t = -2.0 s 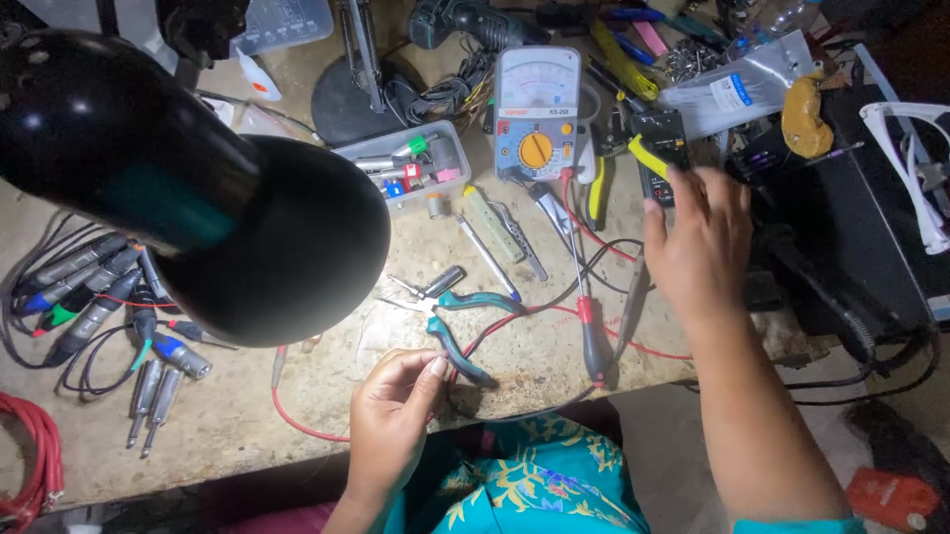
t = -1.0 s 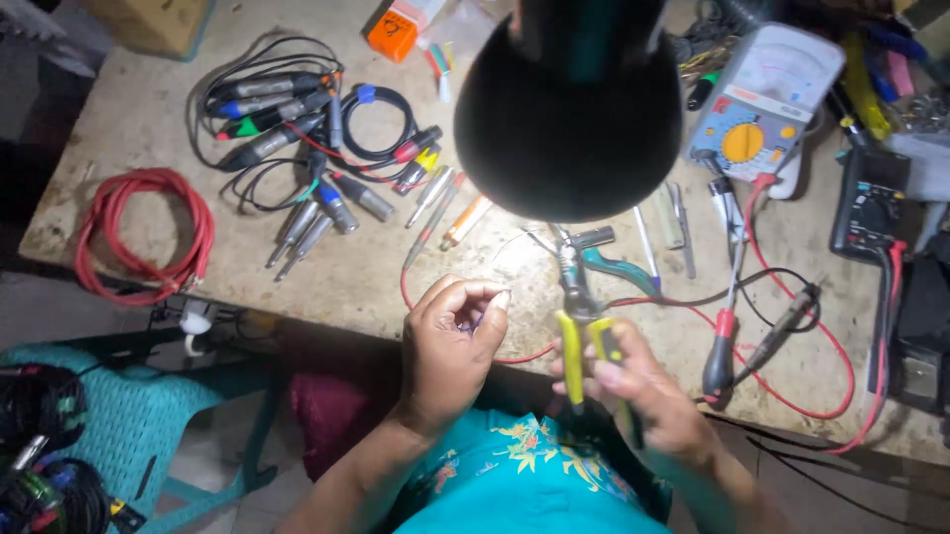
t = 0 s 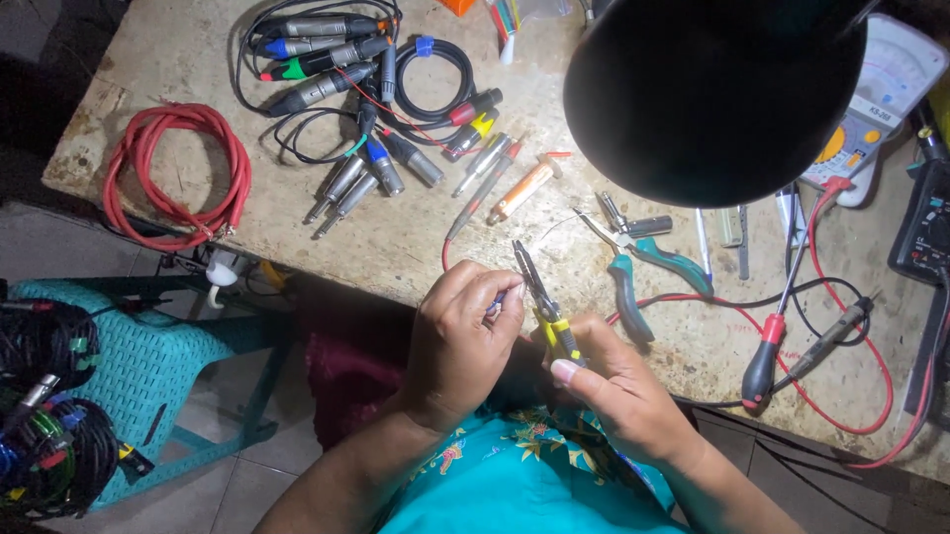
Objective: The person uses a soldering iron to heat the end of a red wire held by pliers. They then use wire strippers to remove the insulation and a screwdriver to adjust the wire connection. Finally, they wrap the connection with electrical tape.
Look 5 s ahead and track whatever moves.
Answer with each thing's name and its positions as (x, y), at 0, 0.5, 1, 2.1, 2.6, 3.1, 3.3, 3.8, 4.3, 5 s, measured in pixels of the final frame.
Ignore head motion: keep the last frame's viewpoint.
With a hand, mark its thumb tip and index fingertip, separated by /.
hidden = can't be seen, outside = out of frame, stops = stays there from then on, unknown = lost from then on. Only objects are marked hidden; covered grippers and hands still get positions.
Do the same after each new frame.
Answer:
yellow-handled wire strippers: (554, 323) (564, 326) (671, 326) (847, 306) stops
soldering iron: outside outside outside outside hidden hidden hidden hidden hidden (742, 393)
short thin blue wire: (500, 303) (518, 303) (528, 308) hidden (577, 241) (574, 241) (573, 248) (576, 279) (583, 281) (585, 288)
thin silver solder wire: (554, 227) (554, 227) (554, 227) hidden hidden hidden hidden (549, 235) (541, 234) (530, 239)
left hand: (510, 286)/(519, 277) (527, 291)/(533, 284) (546, 293)/(553, 286) (574, 224)/(582, 227) (573, 220)/(577, 220) (577, 238)/(584, 225) (574, 253)/(576, 247) (592, 277)/(590, 282) (595, 284)/(598, 282) (596, 284)/(593, 286)
right hand: (559, 368)/(550, 356) (565, 371)/(552, 349) (664, 364)/(649, 343) (695, 362)/(706, 335) (593, 271)/(588, 268) (607, 288)/(612, 256) (802, 326)/(816, 311) outside unknown

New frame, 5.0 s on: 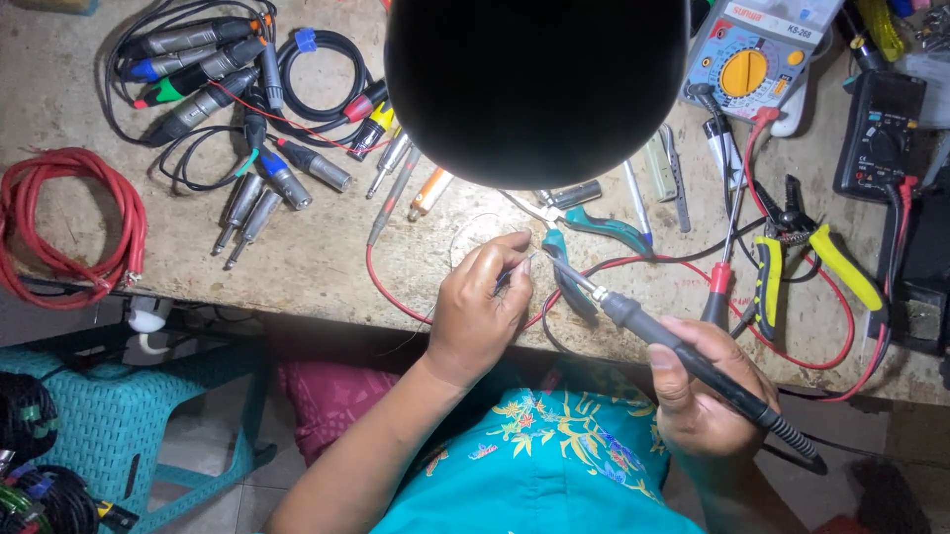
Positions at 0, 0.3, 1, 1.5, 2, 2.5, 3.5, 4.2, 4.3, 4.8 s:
soldering iron: (683, 356) (682, 352) (668, 344) (666, 343) (665, 342) (681, 340) (699, 243) (705, 184) (687, 160) (656, 116)
left hand: (524, 266)/(521, 269) (524, 268)/(521, 271) (521, 266)/(519, 271) (521, 266)/(519, 271) (520, 264)/(518, 271) (519, 265)/(519, 268) (560, 234)/(558, 219) (554, 216)/(555, 188) (553, 214)/(557, 185) (533, 217)/(533, 185)
right hand: (655, 357)/(665, 327) (658, 345)/(670, 319) (645, 344)/(656, 316) (643, 343)/(655, 315) (644, 341)/(655, 314) (662, 340)/(677, 313) (631, 270)/(651, 232) (617, 233)/(647, 182) (617, 216)/(635, 171) (610, 205)/(612, 143)

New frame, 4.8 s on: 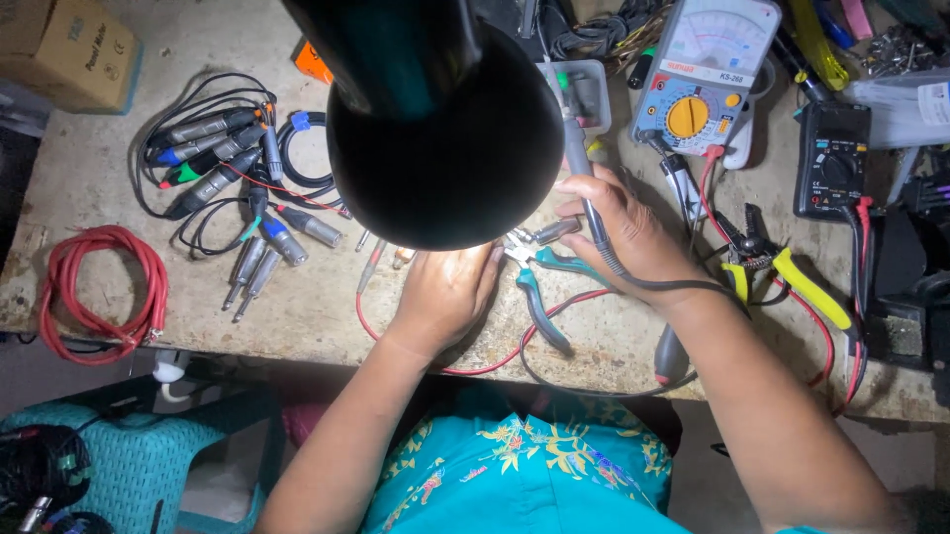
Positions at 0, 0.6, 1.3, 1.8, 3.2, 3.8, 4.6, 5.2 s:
soldering iron: (580, 166) (575, 201) (585, 194) (583, 210) (623, 276) (607, 278) (603, 280) (594, 281)
metal audio connector: (557, 231) (535, 231) (548, 242) hidden hidden hidden hidden hidden
left hand: (498, 256)/(497, 228) (479, 252)/(477, 234) (509, 264)/(504, 256) (511, 271)/(502, 270) (512, 268)/(504, 280) stops
right hand: (566, 241)/(555, 188) (539, 235)/(546, 177) (559, 248)/(563, 190) (556, 237)/(551, 202) (615, 306)/(617, 278) (609, 309)/(612, 278) (609, 309)/(610, 276) (603, 310)/(604, 283)

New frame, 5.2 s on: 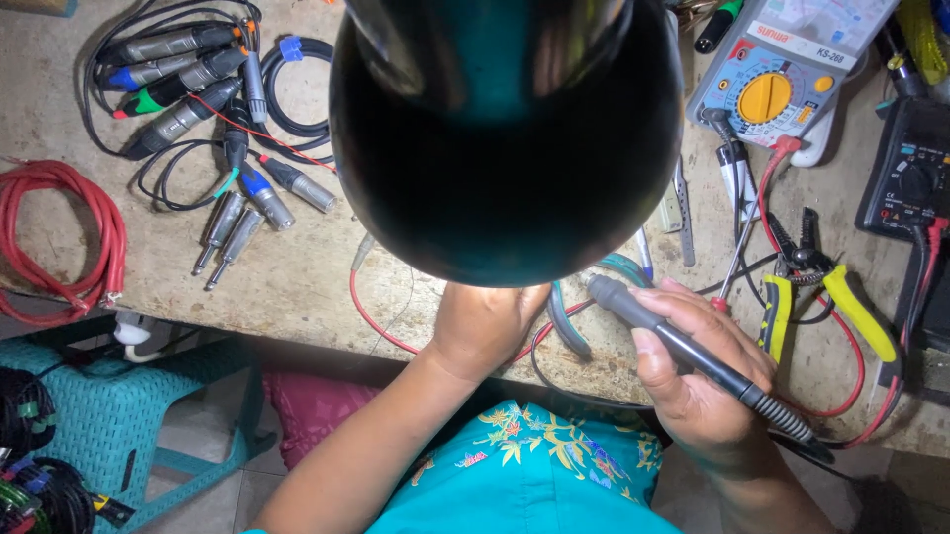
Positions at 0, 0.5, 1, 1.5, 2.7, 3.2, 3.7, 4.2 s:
soldering iron: (672, 337) (675, 335) (699, 348) (725, 355) outside outside stops
short thin blue wire: hidden hidden hidden hidden (514, 283) (517, 284) (565, 262) (577, 257)
left hand: (534, 265)/(521, 277) (536, 266)/(523, 276) (539, 268)/(526, 278) (539, 266)/(526, 278) (503, 223)/(527, 212) (528, 237)/(536, 218) (539, 239)/(541, 226) (537, 235)/(542, 224)
right hand: (644, 334)/(647, 299) (649, 332)/(650, 295) (672, 344)/(671, 307) (705, 352)/(700, 309) outside (523, 329)/(515, 303) (575, 269)/(579, 264) (591, 260)/(594, 258)

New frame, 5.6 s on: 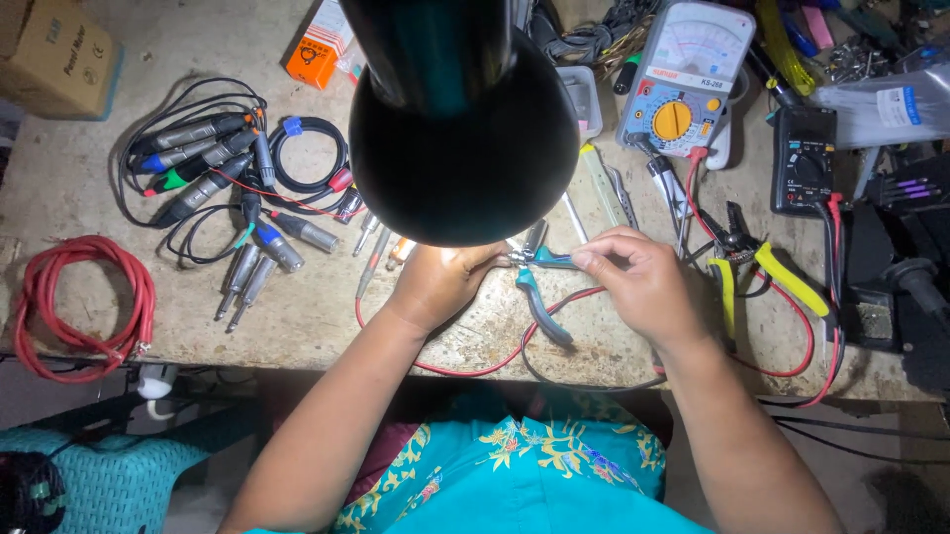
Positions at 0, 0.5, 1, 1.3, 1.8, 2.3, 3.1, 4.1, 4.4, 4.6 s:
yellow-handled wire strippers: (744, 257) (744, 257) (744, 257) (749, 258) (694, 273) (609, 278) (609, 279) (612, 280) (610, 283) (605, 284)
short thin blue wire: (549, 263) hidden hidden hidden hidden (575, 237) (577, 237) (578, 232) hidden hidden
left hand: (498, 255)/(506, 244) (503, 265)/(510, 245) (574, 255)/(576, 231) (572, 246)/(577, 233) (569, 234)/(570, 238) (572, 236)/(573, 233) (574, 233)/(577, 225) (572, 228)/(576, 234) (596, 227)/(567, 242) (602, 235)/(550, 244)
right hand: (576, 259)/(576, 259) (692, 231)/(687, 228) (786, 240)/(784, 239) (699, 292)/(741, 280) (727, 311)/(692, 272) (636, 308)/(601, 287) (627, 314)/(591, 297) (622, 307)/(610, 270) (626, 311)/(596, 294) (624, 314)/(589, 297)

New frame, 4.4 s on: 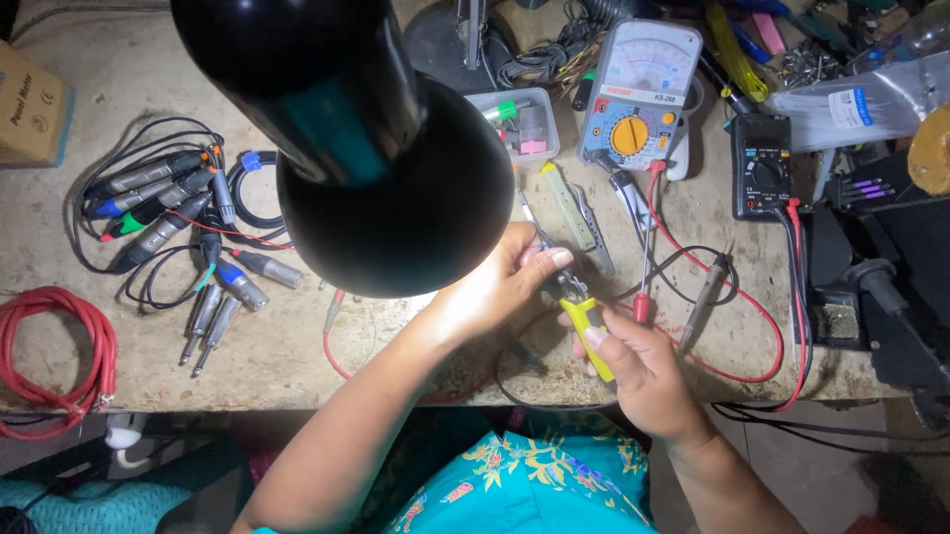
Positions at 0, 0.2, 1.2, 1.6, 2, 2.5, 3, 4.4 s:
yellow-handled wire strippers: (577, 303) (573, 304) (703, 258) stops
soldering iron: (902, 314) (902, 314) (909, 311) (911, 310) outside (946, 442) (695, 318) (659, 313)
thin silver solder wire: hidden hidden hidden hidden (464, 271) (470, 267) (483, 262) (505, 262)
left hand: (558, 250)/(532, 266) (565, 258)/(514, 270) (354, 278)/(352, 282) (426, 286)/(422, 283) (404, 271)/(407, 264) (426, 272)/(444, 259) (501, 259)/(485, 249) (510, 277)/(497, 272)
right hand: (593, 332)/(564, 315) (592, 335)/(559, 317) (879, 331)/(865, 330) (937, 347)/(926, 321) outside (933, 421)/(925, 413) (704, 322)/(685, 311) (675, 312)/(655, 300)

